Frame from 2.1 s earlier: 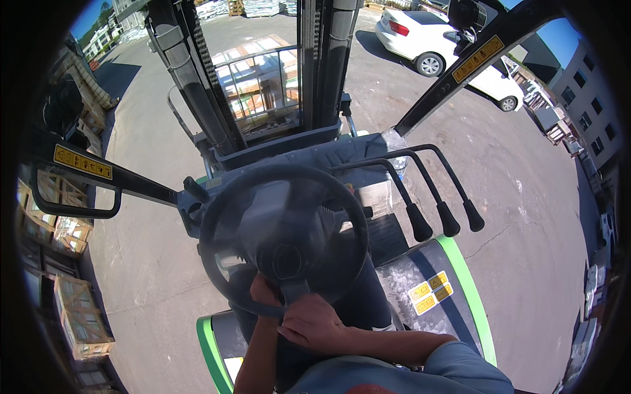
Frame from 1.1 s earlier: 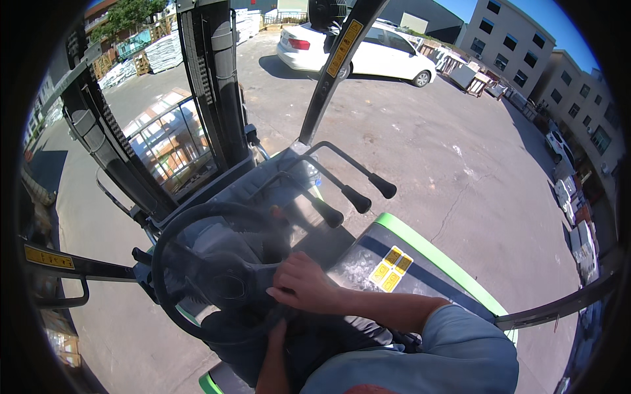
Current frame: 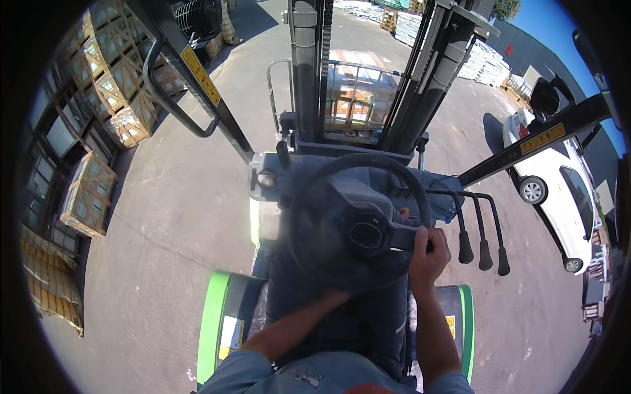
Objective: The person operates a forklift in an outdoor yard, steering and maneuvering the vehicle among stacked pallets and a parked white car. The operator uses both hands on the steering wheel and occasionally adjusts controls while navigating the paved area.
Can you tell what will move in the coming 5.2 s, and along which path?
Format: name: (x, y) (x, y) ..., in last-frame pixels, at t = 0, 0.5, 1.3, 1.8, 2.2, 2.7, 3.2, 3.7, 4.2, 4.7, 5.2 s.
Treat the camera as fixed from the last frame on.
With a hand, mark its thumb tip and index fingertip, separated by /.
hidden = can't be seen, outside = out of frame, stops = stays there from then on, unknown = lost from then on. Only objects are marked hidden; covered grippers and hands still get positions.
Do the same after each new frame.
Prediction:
black steering wheel: (361, 223) (400, 227) (439, 209) (450, 197) (453, 181) (465, 161) (457, 146) (451, 134) (447, 128) (462, 132) (474, 131)
left hand: (356, 287)/(350, 278) (384, 273)/(378, 267) (418, 245)/(413, 242) (423, 223)/(418, 224) (421, 204)/(422, 207) (424, 175)/(416, 172) (434, 166)/(431, 171) (442, 155)/(439, 161) (441, 150)/(440, 156) (440, 156)/(436, 162) (441, 157)/(435, 163)
right hand: (424, 229)/(424, 238) (450, 232)/(447, 238) (473, 206)/(471, 209) (478, 189)/(476, 192) (473, 173)/(472, 175) (472, 153)/(473, 155) (471, 121)/(469, 126) (469, 117)/(467, 119) (467, 106)/(462, 107) (477, 149)/(478, 148) (466, 117)/(467, 117)

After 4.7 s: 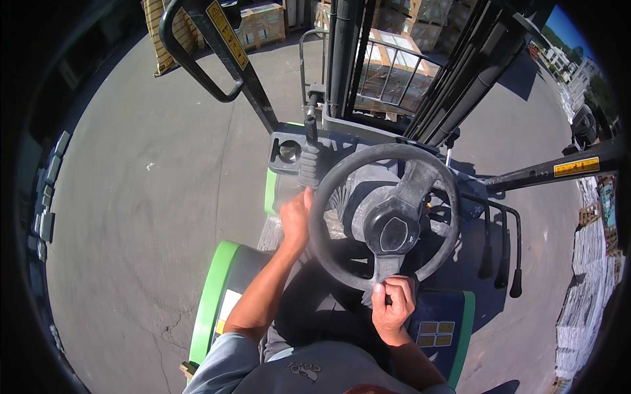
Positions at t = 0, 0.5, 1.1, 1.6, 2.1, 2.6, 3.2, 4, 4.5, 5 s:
black steering wheel: (385, 217) (390, 226) (402, 237) (402, 234) (397, 234) (398, 229) (400, 223) (417, 227) (424, 227) (461, 213)
left hand: (307, 189)/(310, 203) (305, 190)/(308, 202) (314, 204)/(313, 223) (309, 201)/(311, 215) (313, 201)/(314, 215) (315, 181)/(316, 189) (347, 261)/(348, 266) (354, 264)/(353, 264) (362, 266)/(360, 263) (383, 263)/(381, 258)
right hand: (376, 282)/(382, 287) (378, 154)/(388, 165) (317, 284)/(331, 290) (460, 200)/(461, 209) (418, 292)/(422, 295) (401, 296)/(407, 302) (411, 290)/(414, 293) (340, 201)/(352, 212) (467, 171)/(467, 183) (397, 224)/(407, 232)

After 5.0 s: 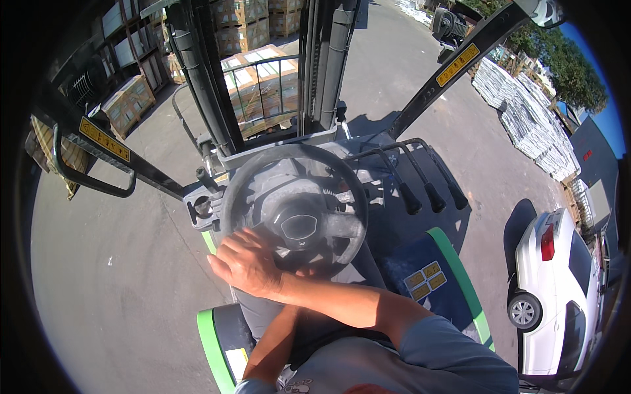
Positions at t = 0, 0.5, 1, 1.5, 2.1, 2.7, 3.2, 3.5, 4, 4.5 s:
black steering wheel: (295, 213) (343, 166) (359, 136) (366, 126) (377, 118) (366, 133) (378, 124) (375, 131) (358, 144) (358, 143)
left hand: (314, 274)/(313, 269) (338, 257)/(335, 255) (349, 242)/(346, 242) (350, 230)/(348, 231) (335, 235)/(328, 240) (349, 222)/(343, 228) (359, 211)/(354, 216) (355, 210)/(352, 214) (351, 203)/(348, 208) (304, 147)/(303, 157)
right hand: (212, 256)/(226, 259) (293, 223)/(304, 222) (318, 180)/(332, 178) (322, 142)/(333, 142) (345, 85)/(350, 91) (397, 151)/(402, 154) (351, 147)/(359, 148) (341, 97)/(345, 103) (389, 103)/(386, 114) (397, 146)/(396, 151)

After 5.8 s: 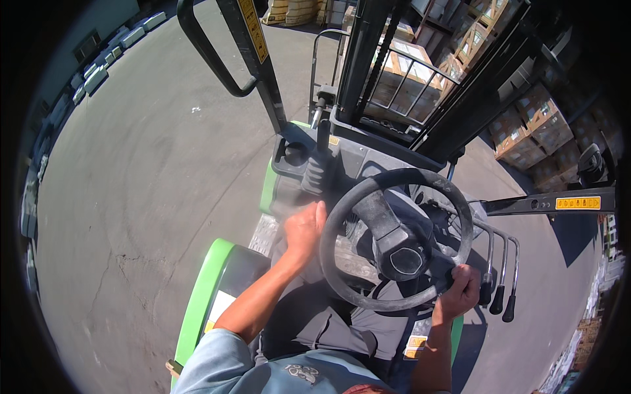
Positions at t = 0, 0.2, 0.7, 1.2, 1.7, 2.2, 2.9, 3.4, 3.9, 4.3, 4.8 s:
black steering wheel: (396, 239) (383, 224) (338, 178) (279, 110) (289, 135) (290, 133) (222, 110) (224, 139) (211, 133) (178, 99) (184, 120)
left hand: (321, 203)/(317, 215) (311, 193)/(308, 204) (279, 156)/(278, 174) (260, 132)/(259, 150) (257, 130)/(256, 148) (240, 124)/(248, 130) (230, 128)/(238, 141) (223, 121)/(222, 137) (219, 104)/(224, 115) (226, 150)/(228, 160) (220, 221)/(229, 223)
right hand: (464, 267)/(455, 274) (401, 160)/(404, 175) (245, 215)/(253, 223) (290, 60)/(296, 67) (258, 183)/(260, 197) (240, 67)/(244, 73) (264, 62)/(264, 74) (218, 140)/(218, 158) (208, 120)/(206, 140) (214, 52)/(211, 63) (153, 153)/(149, 159)

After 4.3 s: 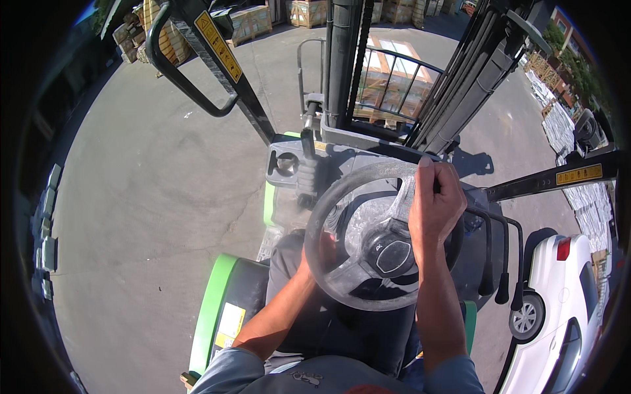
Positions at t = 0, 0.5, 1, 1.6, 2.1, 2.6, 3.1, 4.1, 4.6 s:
black steering wheel: (383, 237) (370, 235) (387, 237) (396, 210) (435, 190) (451, 159) (454, 157) (431, 170) (417, 171)
left hand: (317, 227)/(328, 234) (335, 283)/(338, 277) (347, 276)/(345, 274) (366, 263)/(369, 263) (414, 247)/(414, 245) (422, 217)/(421, 216) (436, 209)/(436, 206) (410, 227)/(410, 226) (414, 222)/(413, 222)
right hand: (421, 162)/(423, 178) (356, 305)/(364, 313) (373, 189)/(379, 202) (438, 270)/(444, 278) (432, 212)/(442, 218) (492, 123)/(487, 132) (448, 179)/(457, 181) (478, 129)/(482, 132) (474, 206)/(479, 203)

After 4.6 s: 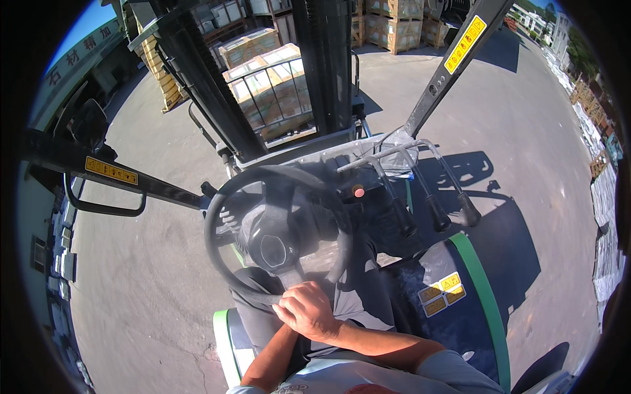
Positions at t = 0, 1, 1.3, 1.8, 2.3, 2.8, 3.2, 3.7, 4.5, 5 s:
black hydraulic lift lever: (404, 219) (404, 219) (404, 219) (404, 219) (404, 219) (404, 219) (404, 219) (415, 231) (416, 248) (417, 247)
left hand: (313, 293)/(316, 292) (276, 273)/(284, 275) (227, 249)/(222, 243) (213, 234)/(221, 238) (214, 233)/(222, 234) (214, 236)/(224, 241) (216, 239)/(227, 238) stops
right hand: (278, 304)/(285, 302) (220, 181)/(226, 186) (187, 239)/(195, 234) (316, 271)/(325, 273) (325, 241)/(334, 243) (329, 243)/(338, 245) (359, 240)/(367, 234) (412, 227)/(412, 215) (414, 244)/(414, 232) (416, 244)/(415, 232)

